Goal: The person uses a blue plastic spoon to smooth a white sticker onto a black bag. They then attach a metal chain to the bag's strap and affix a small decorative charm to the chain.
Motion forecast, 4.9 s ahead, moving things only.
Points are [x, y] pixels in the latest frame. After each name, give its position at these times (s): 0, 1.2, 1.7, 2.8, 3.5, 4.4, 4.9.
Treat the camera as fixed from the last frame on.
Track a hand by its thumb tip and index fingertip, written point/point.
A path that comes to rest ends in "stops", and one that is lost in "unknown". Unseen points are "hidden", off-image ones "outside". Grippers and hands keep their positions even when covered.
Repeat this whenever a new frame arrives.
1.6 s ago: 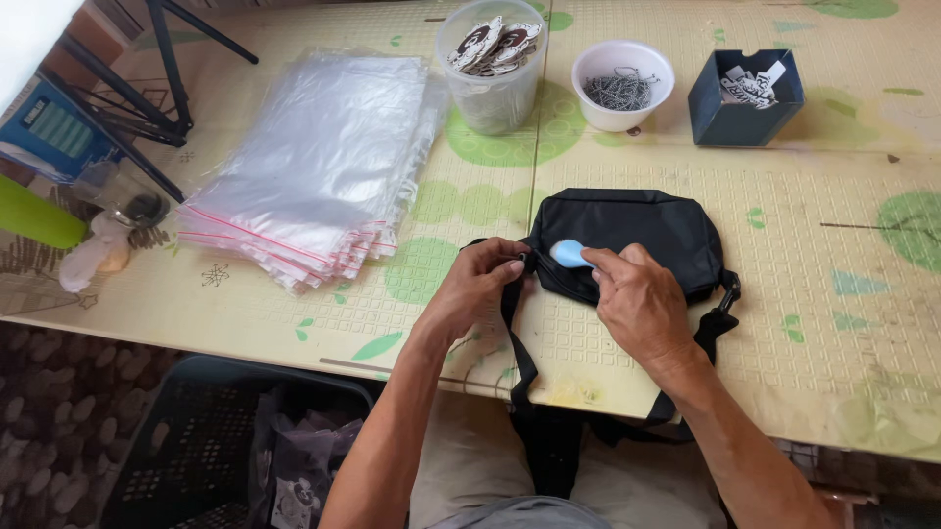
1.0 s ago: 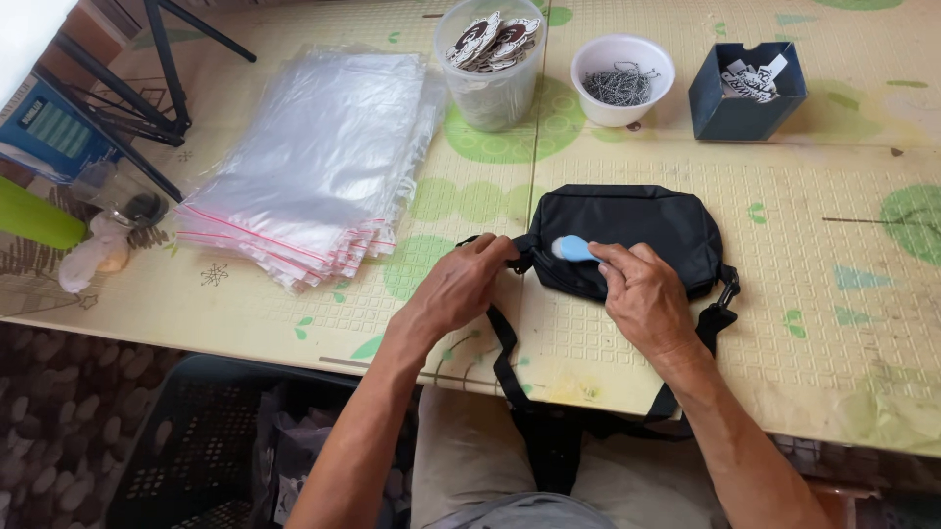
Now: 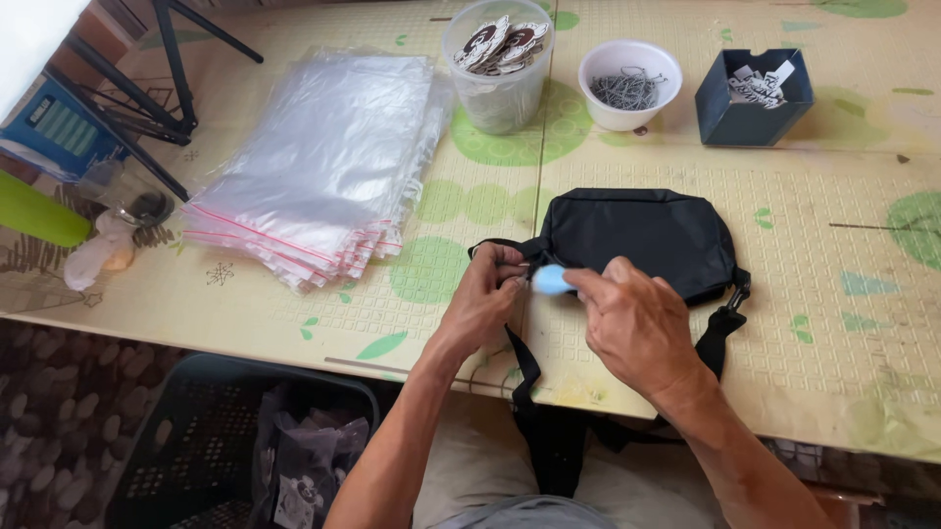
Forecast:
small light blue plastic brush: [557, 281] [561, 250] [558, 275] [556, 266] [553, 297] [570, 287] [545, 297]
black shoulder bag with white printed patch: [637, 242] [647, 237] [654, 242] stops
left hand: [517, 280]/[519, 257] [555, 289]/[549, 303] [541, 313]/[514, 273] [543, 315]/[518, 297] [534, 309]/[511, 293] [532, 294]/[534, 291] [521, 311]/[515, 281]
right hand: [583, 292]/[565, 279] [595, 260]/[573, 255] [590, 286]/[570, 280] [584, 276]/[571, 272] [581, 303]/[559, 296] [599, 307]/[580, 297] [575, 314]/[551, 306]

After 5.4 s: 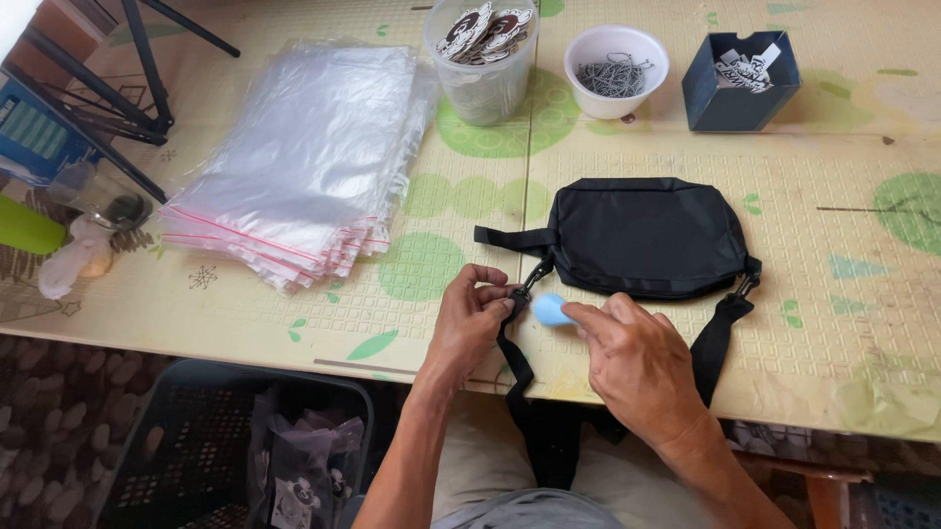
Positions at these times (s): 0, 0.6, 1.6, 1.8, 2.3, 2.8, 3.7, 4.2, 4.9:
small light blue plastic brush: [556, 312] [563, 324] [593, 242] [568, 225] [691, 200] [607, 265] [654, 180] [683, 188] [610, 180]
black shoulder bag with white printed patch: [647, 237] [648, 237] [646, 234] [649, 234] [643, 234] [647, 231] [634, 235] [626, 237] [633, 243]
left hand: [508, 302]/[505, 284] [518, 301]/[520, 274] [549, 273]/[536, 254] [574, 270]/[560, 250] [572, 271]/[555, 259] [575, 273]/[557, 259] [570, 276]/[554, 263] [561, 204]/[554, 198] [637, 254]/[600, 217]
right hand: [584, 329]/[563, 307] [589, 344]/[572, 320] [616, 265]/[603, 241] [587, 243]/[573, 227] [712, 222]/[696, 206] [632, 284]/[614, 269] [664, 209]/[663, 177] [695, 211]/[696, 189] [630, 195]/[615, 176]

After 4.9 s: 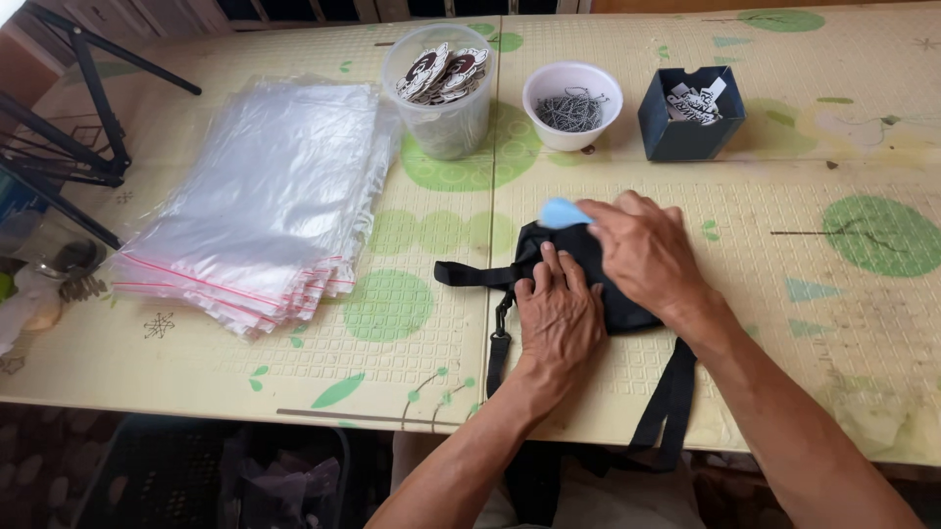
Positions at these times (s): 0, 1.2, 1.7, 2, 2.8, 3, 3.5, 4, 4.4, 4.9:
small light blue plastic brush: [569, 215] [714, 196] [654, 193] [666, 209] [651, 213] [721, 268] [640, 311] [719, 341] [610, 370] [679, 333]
left hand: [599, 287]/[562, 250] [670, 232]/[677, 201] [664, 234]/[661, 228] [662, 240]/[651, 235] [653, 245]/[626, 226] [654, 244]/[626, 228] [661, 216]/[631, 245] [687, 262]/[652, 281] [646, 332]/[626, 294] [635, 265]/[618, 273]
right hand: [590, 229]/[574, 210] [736, 216]/[719, 192] [671, 201]/[655, 180] [687, 222]/[669, 199] [668, 232]/[651, 211] [753, 289]/[726, 265] [666, 332]/[645, 302] [739, 367]/[728, 331] [621, 392]/[613, 355] [696, 367]/[688, 335]

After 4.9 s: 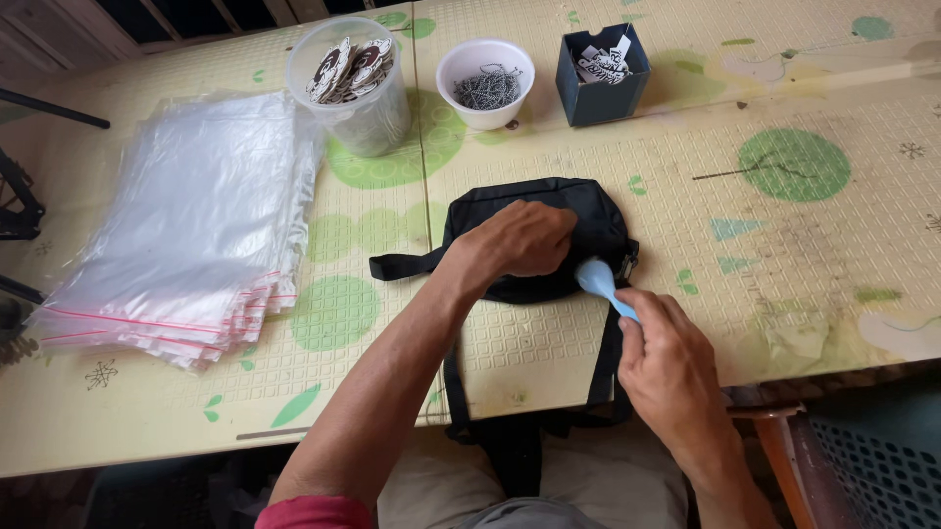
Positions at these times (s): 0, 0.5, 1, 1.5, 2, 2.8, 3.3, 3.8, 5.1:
small light blue plastic brush: [609, 291] [461, 333] [768, 263] [774, 251] [767, 266] [478, 292] [518, 220] [597, 279] [503, 298]
black shoulder bag with white printed patch: [535, 240] [538, 240] [537, 240] [552, 249] [597, 214] [521, 262] [524, 259] [524, 259] [517, 259]
left hand: [563, 233]/[550, 243] [559, 220]/[544, 227] [573, 237]/[551, 242] [635, 255]/[638, 240] [476, 211]/[459, 192] [451, 305]/[436, 260] [466, 304]/[437, 263] [488, 314]/[439, 264] [487, 323]/[433, 259]
right hand: [628, 321]/[617, 292] [483, 349]/[462, 320] [775, 295]/[778, 268] [770, 283]/[773, 260] [755, 269]/[746, 257] [509, 304]/[484, 289] [551, 227]/[524, 222] [626, 275]/[599, 276] [523, 290]/[502, 290]

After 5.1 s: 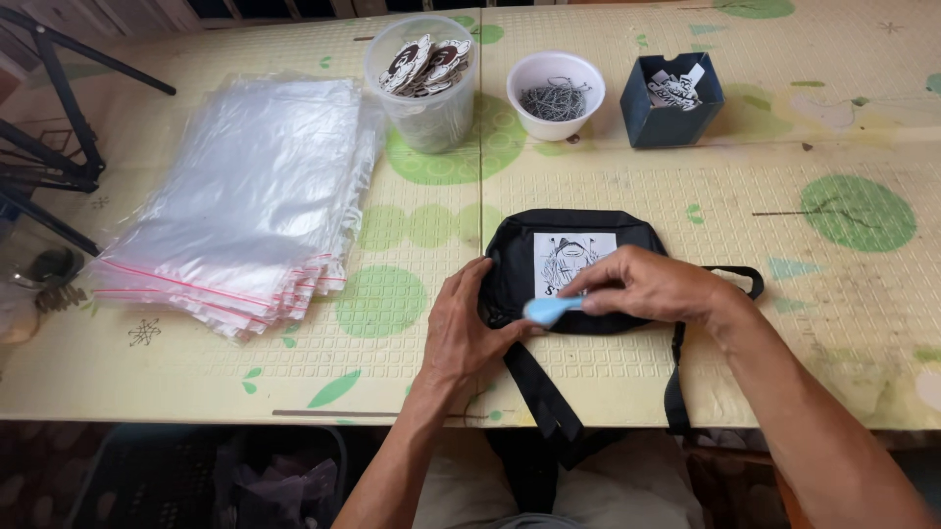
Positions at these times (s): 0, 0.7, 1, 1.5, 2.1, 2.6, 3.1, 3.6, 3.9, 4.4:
small light blue plastic brush: [557, 307] [628, 312] [669, 280] [496, 288] [560, 198] [518, 267] [520, 266] [501, 282] [482, 299] [534, 296]
left hand: [537, 330]/[489, 260] [534, 325]/[494, 265] [504, 314]/[490, 263] [463, 296]/[464, 259] [462, 293]/[469, 259] [461, 297]/[474, 271] [480, 321]/[476, 291] [469, 294]/[479, 290] [453, 294]/[470, 284] [442, 334]/[444, 305]
right hand: [580, 303]/[556, 300] [654, 320]/[633, 306] [696, 304]/[681, 271] [523, 300]/[505, 290] [573, 214]/[564, 185] [543, 282]/[522, 263] [547, 279]/[528, 260] [531, 300]/[505, 278] [525, 318]/[483, 300] [559, 315]/[542, 294]

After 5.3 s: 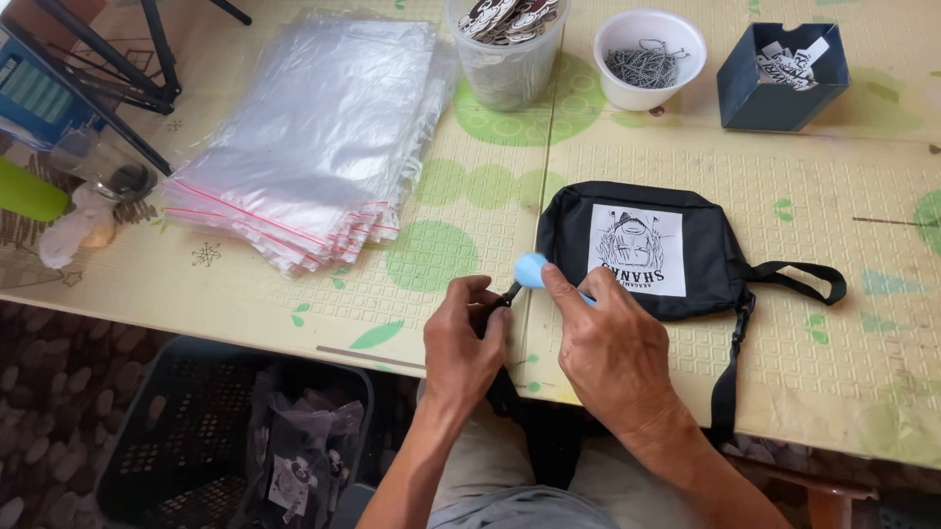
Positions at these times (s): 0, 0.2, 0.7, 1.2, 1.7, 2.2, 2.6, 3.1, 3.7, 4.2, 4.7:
small light blue plastic brush: [538, 273] [518, 292] [517, 295] [531, 286] [532, 318] [727, 355] [813, 327] [802, 315] [845, 289] [796, 326] [788, 348]
left hand: [501, 311]/[489, 279] [504, 318]/[496, 298] [504, 318]/[496, 304] [506, 310]/[491, 296] [483, 298]/[485, 292] [681, 308]/[710, 277] [721, 310]/[753, 284] [728, 305]/[756, 280] [735, 288]/[762, 280] [759, 303]/[755, 289] [755, 303]/[754, 287]
right hand: [577, 308]/[548, 276] [562, 313]/[523, 293] [553, 305]/[523, 294] [565, 298]/[538, 289] [577, 342]/[541, 317] [751, 389]/[737, 345] [834, 367]/[827, 334] [828, 352]/[805, 327] [881, 319]/[849, 296] [833, 357]/[810, 325] [835, 378]/[790, 349]

